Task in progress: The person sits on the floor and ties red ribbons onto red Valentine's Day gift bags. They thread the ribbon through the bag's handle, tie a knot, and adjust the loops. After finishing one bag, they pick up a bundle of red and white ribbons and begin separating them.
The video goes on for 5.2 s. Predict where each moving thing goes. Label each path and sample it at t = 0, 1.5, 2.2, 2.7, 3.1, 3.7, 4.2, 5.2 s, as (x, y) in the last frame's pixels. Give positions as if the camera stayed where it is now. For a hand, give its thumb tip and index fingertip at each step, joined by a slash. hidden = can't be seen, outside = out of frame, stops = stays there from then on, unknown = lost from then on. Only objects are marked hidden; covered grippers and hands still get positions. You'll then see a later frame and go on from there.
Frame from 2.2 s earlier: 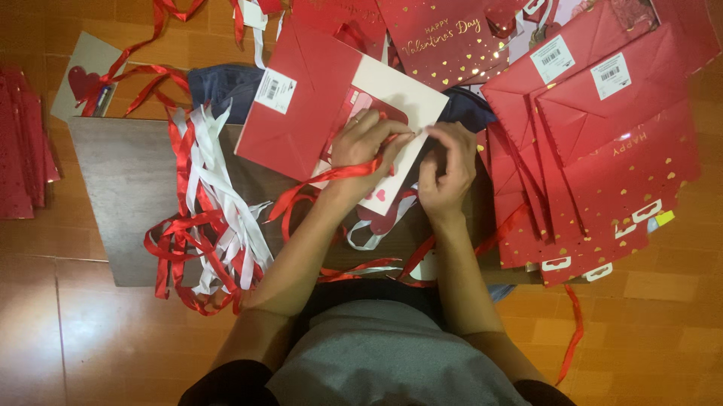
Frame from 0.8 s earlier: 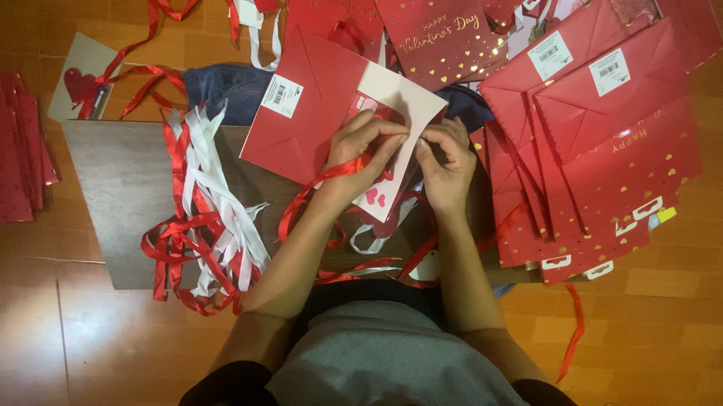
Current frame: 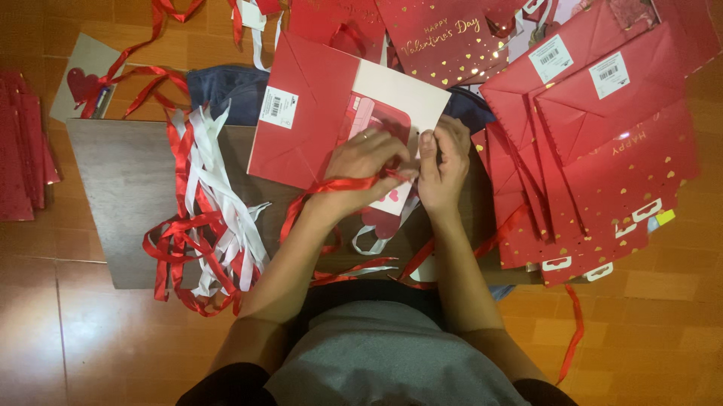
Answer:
red and cream gift bag with pink fish print: (345, 124) (335, 118) (332, 119) (330, 122) (333, 117) (365, 129) (462, 119) (523, 136)
red satin ribbon: (330, 186) (337, 177) (337, 181) (332, 175) (291, 118) (275, 137) (380, 146) (476, 175)
left hand: (403, 179)/(400, 157) (400, 157)/(396, 145) (402, 154)/(397, 134) (395, 153)/(392, 147) (271, 111)/(280, 85) (311, 157)/(259, 110) (399, 158)/(392, 110) (487, 201)/(492, 148)
right hand: (424, 134)/(422, 128) (413, 153)/(414, 142) (411, 154)/(410, 143) (413, 151)/(411, 145) (405, 146)/(409, 144) (463, 166)/(456, 160) (555, 189)/(540, 184) (621, 242)/(611, 226)

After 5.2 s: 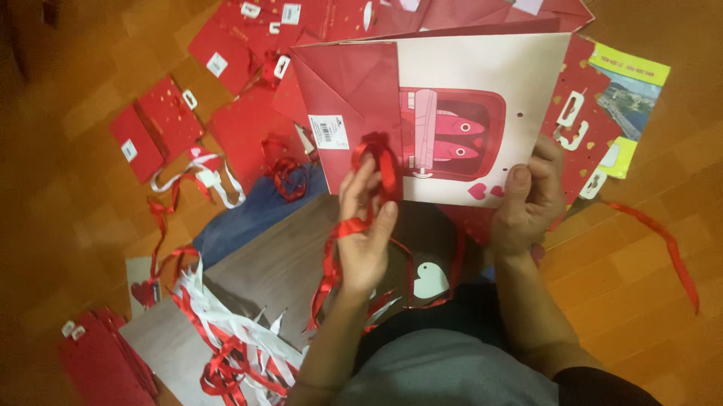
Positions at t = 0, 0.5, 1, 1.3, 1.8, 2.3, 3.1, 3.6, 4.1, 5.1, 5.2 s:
red satin ribbon: (368, 192) (361, 219) (322, 249) (310, 246) (293, 233) (294, 219) (242, 243) (248, 240) (263, 237) (292, 233) (292, 233)
left hand: (391, 205)/(367, 165) (385, 214)/(367, 179) (345, 228)/(332, 204) (330, 231)/(319, 228) (299, 232)/(286, 241) (258, 237)/(248, 237) (237, 253)/(267, 213) (246, 247)/(267, 213) (256, 242)/(276, 206) (314, 239)/(313, 208) (312, 241)/(311, 208)
right hand: (520, 166)/(511, 155) (426, 199)/(422, 193) (351, 227)/(337, 206) (334, 220)/(319, 201) (335, 218)/(327, 210) (361, 220)/(351, 207) (287, 252)/(282, 248) (301, 254)/(297, 253) (326, 222)/(316, 221) (334, 201)/(316, 201) (336, 197)/(315, 196)

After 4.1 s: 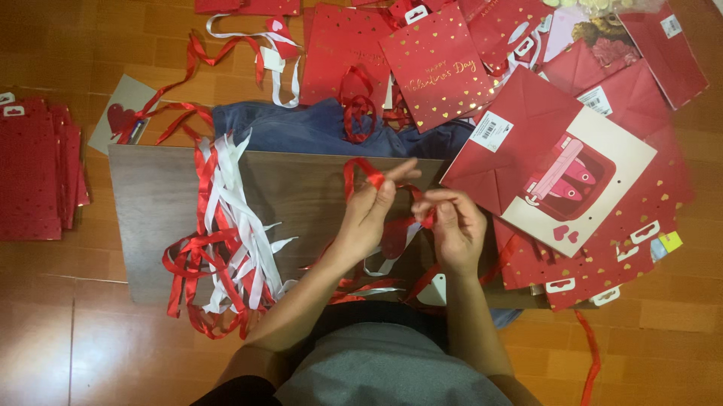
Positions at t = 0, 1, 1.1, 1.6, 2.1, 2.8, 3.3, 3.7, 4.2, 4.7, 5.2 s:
red satin ribbon: (376, 178) (392, 192) (392, 192) (419, 197) (406, 193) (363, 180) (355, 170) (341, 173) (360, 175) (384, 171) (401, 173)
bundle of red and white ribbons: (224, 237) (224, 237) (224, 237) (224, 237) (224, 237) (224, 237) (230, 223) (241, 234) stops
white satin ribbon: hidden hidden hidden hidden hidden hidden (252, 157) (292, 154) (313, 160) (385, 175) (392, 178)
left hand: (388, 181)/(410, 161) (432, 212)/(452, 186) (428, 212)/(448, 185) (426, 228)/(432, 206) (375, 188)/(355, 139) (349, 211)/(321, 160) (309, 201)/(306, 168) (345, 199)/(356, 179) (384, 217)/(391, 201) (396, 228)/(403, 215) (381, 197)/(373, 194)
right hand: (442, 204)/(426, 196) (438, 188)/(418, 177) (444, 186)/(422, 173) (482, 181)/(465, 171) (455, 189)/(441, 175) (392, 188)/(380, 174) (380, 192)/(369, 181) (374, 199)/(375, 168) (397, 190)/(378, 200) (396, 188)/(389, 190) (396, 193)/(385, 194)

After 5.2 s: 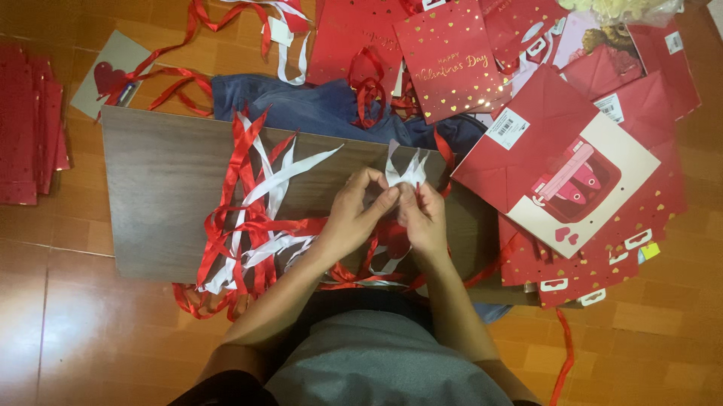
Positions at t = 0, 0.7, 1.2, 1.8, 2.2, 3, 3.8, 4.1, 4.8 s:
white satin ribbon: (403, 173) (378, 180) (354, 181) (354, 181) (354, 181) (361, 158) (390, 212) (371, 206) (365, 197)
left hand: (393, 191)/(384, 187) (369, 178)/(384, 184) (340, 160)/(368, 168) (340, 159)/(366, 170) (345, 163)/(369, 170) (362, 168)/(382, 170) (364, 156)/(385, 163) (355, 155)/(376, 156) (345, 156)/(366, 153)
right hand: (406, 188)/(393, 188) (375, 204)/(370, 207) (364, 214)/(371, 222) (364, 214)/(363, 207) (363, 211)/(363, 207) (373, 214)/(375, 198) (454, 186)/(440, 189) (395, 188)/(393, 186) (383, 193)/(390, 191)

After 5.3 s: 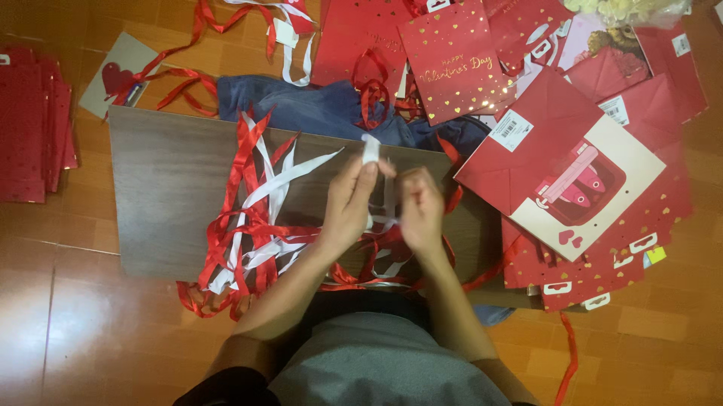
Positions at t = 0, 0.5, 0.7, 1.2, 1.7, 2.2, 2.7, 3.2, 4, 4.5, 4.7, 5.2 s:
bundle of red and white ribbons: (250, 220) (250, 220) (250, 220) (250, 220) (250, 220) (250, 220) (250, 220) (250, 220) (250, 220) (251, 221) (254, 225) (280, 221)
white satin ribbon: (375, 180) (414, 193) (424, 199) (419, 206) (425, 215) (399, 232) (385, 226) (381, 206) (374, 216) (377, 211) (377, 209) (374, 204)
left hand: (371, 164)/(388, 169) (402, 216)/(398, 215) (397, 241)/(389, 242) (410, 203)/(394, 164) (403, 190)/(397, 175) (396, 172)/(388, 168) (386, 178)/(378, 169) (345, 159)/(339, 150) (359, 142)/(350, 142) (337, 152)/(263, 107) (344, 157)/(273, 114) (362, 158)/(330, 105)
right hand: (405, 180)/(401, 191) (434, 158)/(406, 178) (447, 150)/(436, 178) (442, 166)/(430, 154) (474, 162)/(444, 187) (428, 160)/(413, 145) (411, 159)/(392, 167) (400, 135)/(391, 166) (367, 143)/(364, 140) (383, 140)/(378, 142) (383, 137)/(378, 140) (396, 130)/(387, 137)

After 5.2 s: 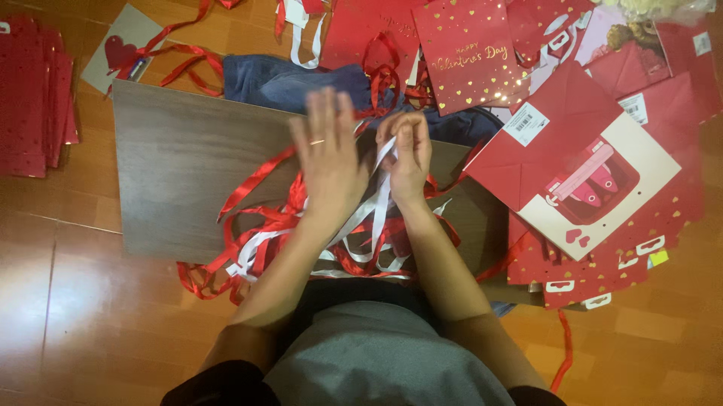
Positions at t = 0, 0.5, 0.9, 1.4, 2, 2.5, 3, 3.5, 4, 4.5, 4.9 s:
bundle of red and white ribbons: (282, 214) (282, 205) (358, 154) (367, 142) (378, 161) (374, 166) (372, 159) (480, 210) (398, 227) (435, 249) (467, 224)
white ribbon with heart tag: (396, 242) (396, 242) (396, 242) (396, 242) (396, 242) (396, 242) (396, 242) (396, 242) (378, 204) (359, 165) (378, 191)
left hand: (369, 152)/(338, 95) (346, 130)/(347, 111) (373, 93)/(380, 60) (374, 58)/(390, 75) (400, 108)/(381, 124) (362, 139)/(358, 125) (355, 141)/(356, 117) (339, 166)/(353, 141) (426, 242)/(424, 211) (340, 135)/(357, 102) (335, 76)/(338, 60)
right hand: (407, 125)/(397, 131) (406, 123)/(397, 129) (442, 62)/(429, 71) (416, 60)/(405, 72) (430, 64)/(408, 68) (358, 95)/(359, 74) (463, 57)/(442, 76) (629, 110)/(589, 130) (472, 107)/(451, 147) (610, 238)/(596, 273) (532, 112)/(525, 156)

